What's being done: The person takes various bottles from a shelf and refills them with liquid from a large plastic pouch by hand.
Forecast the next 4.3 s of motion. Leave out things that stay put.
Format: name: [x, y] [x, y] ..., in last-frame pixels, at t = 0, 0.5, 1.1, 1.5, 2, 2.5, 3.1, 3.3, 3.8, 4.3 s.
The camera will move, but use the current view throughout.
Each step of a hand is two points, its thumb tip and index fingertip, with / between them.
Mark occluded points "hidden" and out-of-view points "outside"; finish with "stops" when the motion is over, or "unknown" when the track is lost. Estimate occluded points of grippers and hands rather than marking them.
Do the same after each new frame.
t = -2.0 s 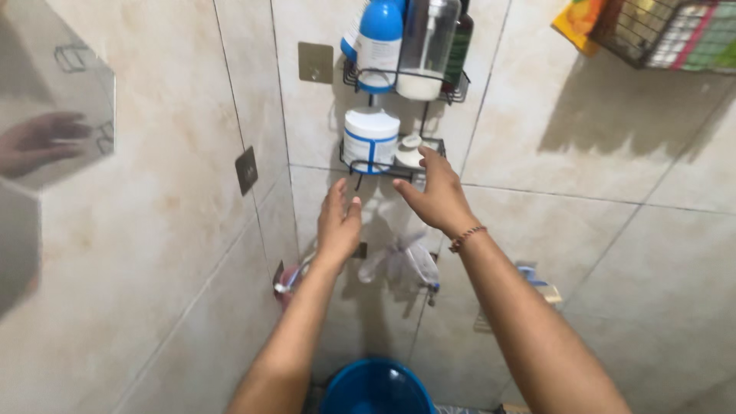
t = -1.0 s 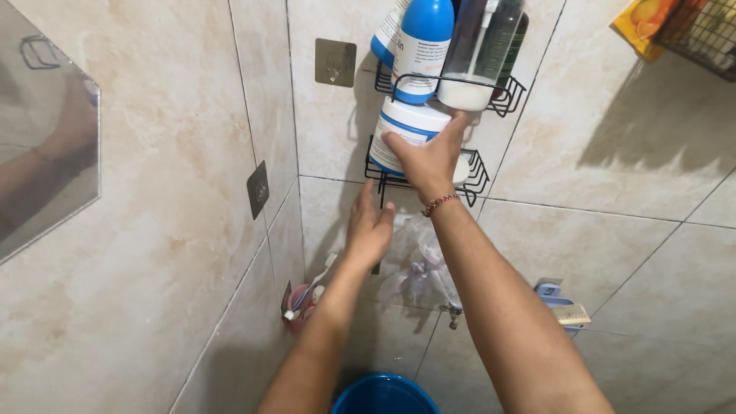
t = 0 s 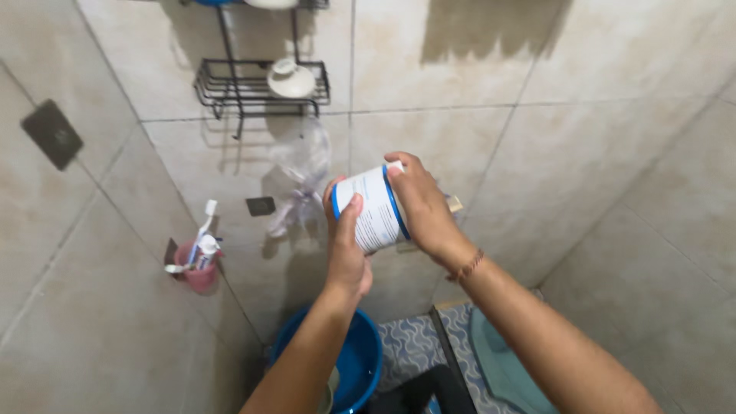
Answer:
white jar with blue stripes: [373, 208] [429, 243] [455, 265] [461, 312] [439, 357] [448, 374] hidden hidden hidden hidden
small round white scrubber: [291, 79] [291, 79] [291, 79] [291, 79] [291, 79] [291, 79] [291, 79] [291, 79] [293, 71] [330, 66]
left hand: [348, 197]/[355, 178] [393, 213]/[422, 213] [428, 244]/[446, 244] [422, 296]/[417, 295] [402, 335]/[402, 334] [399, 328]/[400, 327] [365, 199]/[364, 190] [303, 140]/[298, 129] [272, 116]/[261, 97] [295, 117]/[293, 95]
right hand: [395, 168]/[386, 154] [438, 255]/[438, 192] [468, 248]/[462, 225] [453, 317]/[471, 285] [440, 374]/[443, 342] [451, 376]/[449, 337] [432, 216]/[438, 176] [377, 148]/[382, 116] [294, 86]/[281, 78] [349, 90]/[328, 62]

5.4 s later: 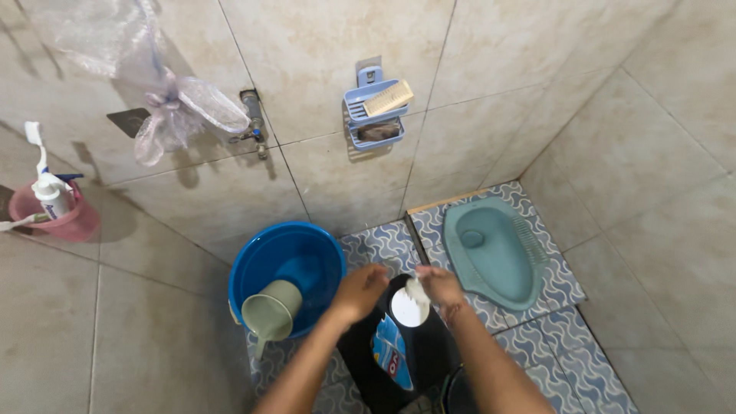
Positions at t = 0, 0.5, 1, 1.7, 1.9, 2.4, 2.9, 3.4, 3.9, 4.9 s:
small round white scrubber: [417, 291] [412, 295] [408, 296] [408, 311] stops
left hand: [386, 279]/[386, 270] [380, 288]/[380, 280] [381, 288]/[382, 281] [352, 237]/[354, 226] [239, 126]/[240, 110] unknown
right hand: [421, 275]/[416, 270] [415, 291]/[410, 284] [408, 308]/[407, 289] [412, 220]/[418, 191] [370, 108]/[379, 63] unknown

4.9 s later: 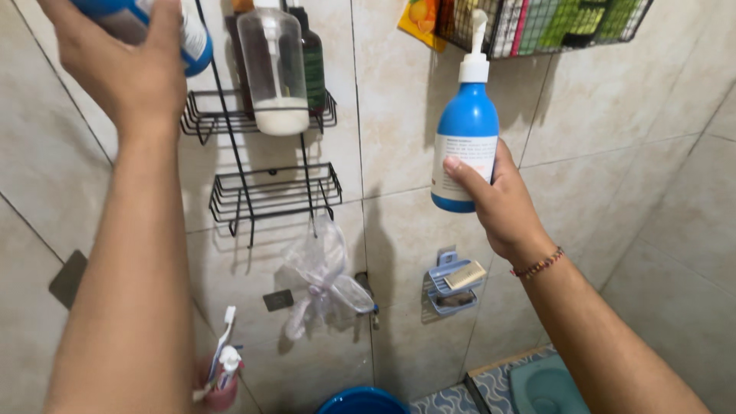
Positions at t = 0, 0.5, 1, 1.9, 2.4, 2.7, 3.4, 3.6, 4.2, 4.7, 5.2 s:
blue pump bottle with white label: [466, 146] [569, 232] [679, 413] outside outside outside stops
blue pump bottle with blue-striped label: [155, 23] [554, 271] outside outside outside outside outside outside outside outside outside
left hand: [170, 23]/outside [501, 251]/[460, 203] outside/[539, 344] outside outside outside outside outside outside outside outside
right hand: [450, 164]/[459, 136] [547, 236]/[553, 184] [634, 366]/[607, 335] outside outside outside outside outside outside outside outside

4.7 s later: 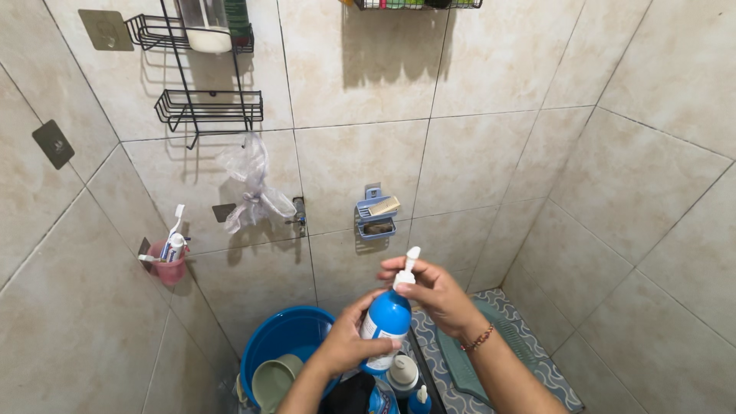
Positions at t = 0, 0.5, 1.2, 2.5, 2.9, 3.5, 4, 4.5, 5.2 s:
blue pump bottle with blue-striped label: [384, 330] [390, 342] [388, 333] [376, 313] [370, 330] [379, 349] [376, 358] [371, 368] [368, 367]
left hand: [395, 346]/[394, 293] [392, 345]/[402, 306] [396, 338]/[397, 290] [396, 324]/[367, 289] [381, 358]/[355, 319] [332, 390]/[319, 371] [338, 387]/[327, 370] [340, 389]/[328, 373] [331, 389]/[320, 373]
right hand: [400, 286]/[387, 267] [409, 281]/[388, 269] [405, 278]/[384, 264] [379, 288]/[376, 276] [380, 315]/[381, 314] [387, 339]/[383, 339] [388, 353]/[383, 352] [385, 361]/[375, 356] [371, 365]/[369, 356]

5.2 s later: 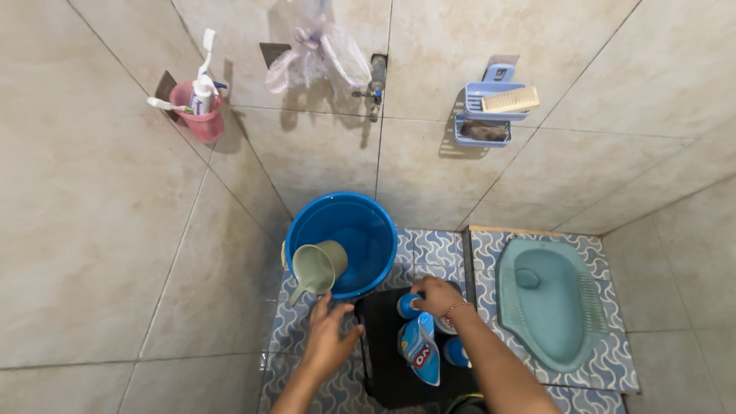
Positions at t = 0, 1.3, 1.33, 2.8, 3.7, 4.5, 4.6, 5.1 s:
blue pump bottle with blue-striped label: [409, 306] hidden hidden hidden hidden [429, 379] [429, 379] hidden
clear pump bottle with white soap: outside outside outside outside outside [432, 308] [428, 319] [408, 317]
dark pump bottle with green label: outside outside outside outside hidden [520, 308] [525, 308] [502, 294]
left hand: [360, 330]/[350, 305] outside outside outside unknown

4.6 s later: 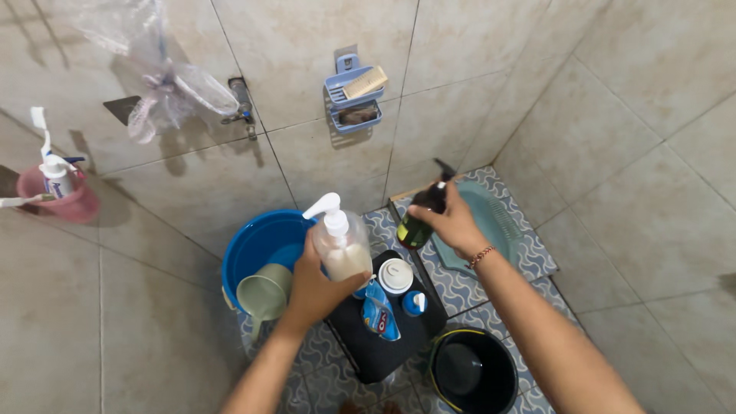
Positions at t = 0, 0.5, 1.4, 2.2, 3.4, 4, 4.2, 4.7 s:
blue pump bottle with blue-striped label: [361, 289] hidden hidden hidden [359, 290] [348, 295] [348, 295] hidden
clear pump bottle with white soap: [343, 247] [340, 262] [341, 256] [355, 232] [359, 262] [358, 270] [358, 270] hidden
dark pump bottle with green label: [421, 216] [416, 220] [388, 247] hidden [387, 251] [387, 251] [387, 251] hidden
left hand: [368, 273]/[335, 222] [361, 284]/[331, 247] [360, 274]/[332, 242] [372, 254]/[348, 221] [364, 286]/[358, 279] [330, 245]/[320, 237] [295, 194]/[282, 179] outside
right hand: [411, 209]/[427, 188] [422, 210]/[427, 208] [388, 253]/[391, 238] [353, 222]/[354, 211] [363, 273]/[363, 259] [377, 231]/[379, 220] [368, 185]/[369, 172] outside

